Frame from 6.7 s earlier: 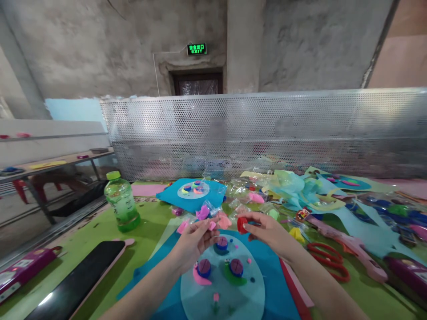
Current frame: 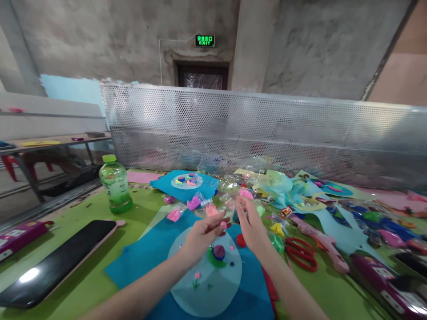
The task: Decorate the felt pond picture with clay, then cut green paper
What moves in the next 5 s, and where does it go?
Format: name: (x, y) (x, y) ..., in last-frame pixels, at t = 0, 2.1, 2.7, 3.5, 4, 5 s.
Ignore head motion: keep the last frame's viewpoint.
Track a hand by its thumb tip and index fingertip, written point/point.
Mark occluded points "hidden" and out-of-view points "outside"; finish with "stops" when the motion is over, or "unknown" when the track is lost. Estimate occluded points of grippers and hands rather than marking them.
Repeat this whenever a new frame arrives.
red round snail shell: (241, 241) (241, 241) (241, 241) (239, 217) (232, 218) (228, 219)
small pink clay piece: (223, 226) (235, 250) (234, 245) (224, 226) (222, 225) (219, 223)
left hand: (230, 225)/(229, 213) (233, 265)/(237, 230) (242, 247)/(244, 244) (227, 227)/(227, 211) (227, 229)/(221, 219) (223, 227)/(225, 215)
right hand: (238, 206)/(236, 200) (244, 207)/(249, 197) (259, 198)/(245, 192) (237, 225)/(234, 214) (230, 226)/(228, 210) (227, 230)/(221, 207)

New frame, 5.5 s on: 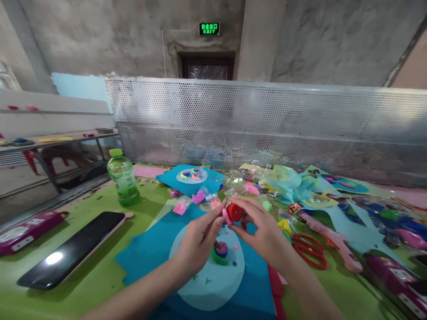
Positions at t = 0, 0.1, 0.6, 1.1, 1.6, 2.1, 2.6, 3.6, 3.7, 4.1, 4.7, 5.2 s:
red round snail shell: (234, 212) (234, 213) (234, 213) (235, 214) (228, 222) (225, 226) (227, 222) (230, 217) (230, 217) (229, 217) (229, 222) (228, 223)
small pink clay piece: (226, 217) (226, 218) (223, 218) (223, 217) (220, 228) (216, 233) (218, 229) (221, 223) (222, 224) (219, 223) (218, 228) (214, 225)
left hand: (223, 219)/(227, 202) (222, 217)/(226, 203) (222, 214)/(224, 205) (217, 205)/(221, 206) (219, 213)/(212, 232) (217, 214)/(208, 235) (214, 215)/(214, 238) (217, 215)/(214, 232) (220, 218)/(214, 235) (217, 218)/(212, 235) (216, 216)/(211, 236) (211, 206)/(204, 227)
right hand: (233, 223)/(227, 200) (233, 223)/(228, 201) (233, 223)/(228, 203) (232, 223)/(232, 207) (228, 232)/(225, 214) (226, 236)/(222, 217) (227, 231)/(224, 215) (229, 225)/(228, 209) (230, 225)/(228, 208) (229, 226)/(227, 210) (227, 231)/(223, 213) (227, 231)/(221, 212)

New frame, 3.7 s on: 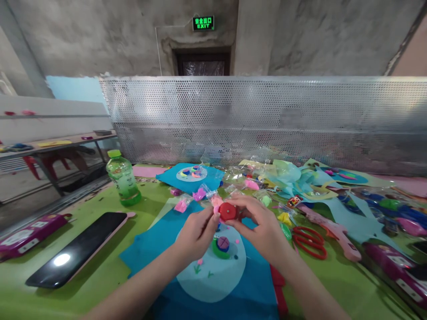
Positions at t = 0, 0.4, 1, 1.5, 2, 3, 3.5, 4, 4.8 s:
red round snail shell: (228, 212) (226, 212) (225, 216) (223, 217) (222, 220) (228, 211) (229, 212) (228, 214) (222, 222)
small pink clay piece: (221, 220) (218, 218) (217, 224) (214, 221) (212, 224) (217, 212) (218, 215) (217, 217) (211, 225)
left hand: (219, 213)/(214, 230) (216, 214)/(212, 230) (215, 212)/(211, 231) (209, 202)/(203, 223) (215, 206)/(199, 225) (218, 215)/(213, 234) (213, 210)/(211, 240) (211, 214)/(212, 241) (205, 216)/(210, 234)
right hand: (229, 220)/(226, 204) (228, 220)/(225, 205) (226, 225)/(222, 209) (226, 226)/(219, 208) (224, 230)/(217, 212) (227, 221)/(228, 206) (228, 221)/(229, 204) (227, 226)/(227, 207) (222, 232)/(220, 213)

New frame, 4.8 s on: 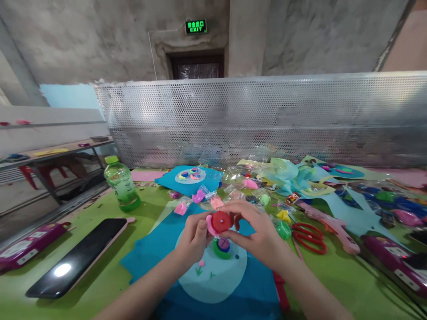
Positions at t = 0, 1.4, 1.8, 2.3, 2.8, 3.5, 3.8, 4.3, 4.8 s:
red round snail shell: (221, 222) (222, 219) (220, 221) (219, 224) (235, 214) (236, 219) (237, 223) (237, 225) (235, 221)
small pink clay piece: (210, 226) (212, 223) (211, 226) (209, 229) (229, 220) (230, 227) (232, 231) (230, 232) (228, 227)
left hand: (204, 217)/(210, 235) (206, 212)/(206, 234) (207, 211)/(204, 231) (205, 210)/(204, 230) (201, 206)/(200, 227) (236, 239)/(213, 235) (236, 241)/(212, 236) (238, 251)/(213, 238) (240, 243)/(230, 239)
right hand: (221, 233)/(218, 214) (222, 229)/(219, 211) (222, 233)/(218, 213) (220, 235)/(217, 216) (237, 222)/(233, 212) (239, 229)/(230, 214) (240, 230)/(227, 214) (239, 235)/(231, 219) (237, 231)/(231, 214)

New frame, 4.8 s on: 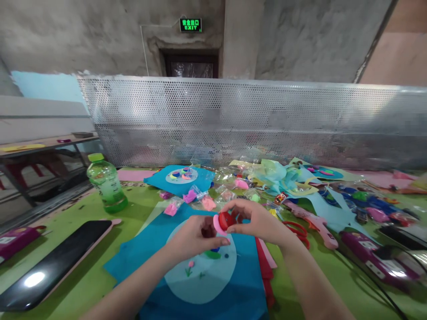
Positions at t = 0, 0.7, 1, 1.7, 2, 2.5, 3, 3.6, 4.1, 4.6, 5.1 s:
red round snail shell: (225, 220) (225, 215) (225, 216) (226, 215) (238, 211) (244, 226) (243, 228) hidden hidden hidden hidden
small pink clay piece: (218, 227) (217, 220) (217, 220) (219, 221) (233, 216) (240, 232) stops
clear bag of pink clay: (171, 209) (171, 209) (171, 209) (171, 209) (171, 209) (171, 209) (171, 204) (200, 211) (196, 213) (202, 215) (204, 213)
left hand: (230, 242)/(220, 239) (227, 230)/(221, 241) (227, 231)/(226, 239) (229, 246)/(223, 244) (226, 238)/(217, 244) (223, 242)/(213, 250) (175, 201)/(169, 197) (209, 218)/(212, 197) (211, 217)/(212, 196) (212, 221)/(215, 198) (213, 221)/(216, 203)
right hand: (227, 231)/(222, 215) (226, 225)/(222, 208) (227, 225)/(221, 208) (227, 225)/(220, 211) (239, 216)/(233, 207) (246, 230)/(239, 220) (247, 205)/(245, 206) (219, 213)/(212, 212) (219, 212)/(214, 213) (221, 217)/(219, 215) (220, 218)/(217, 220)

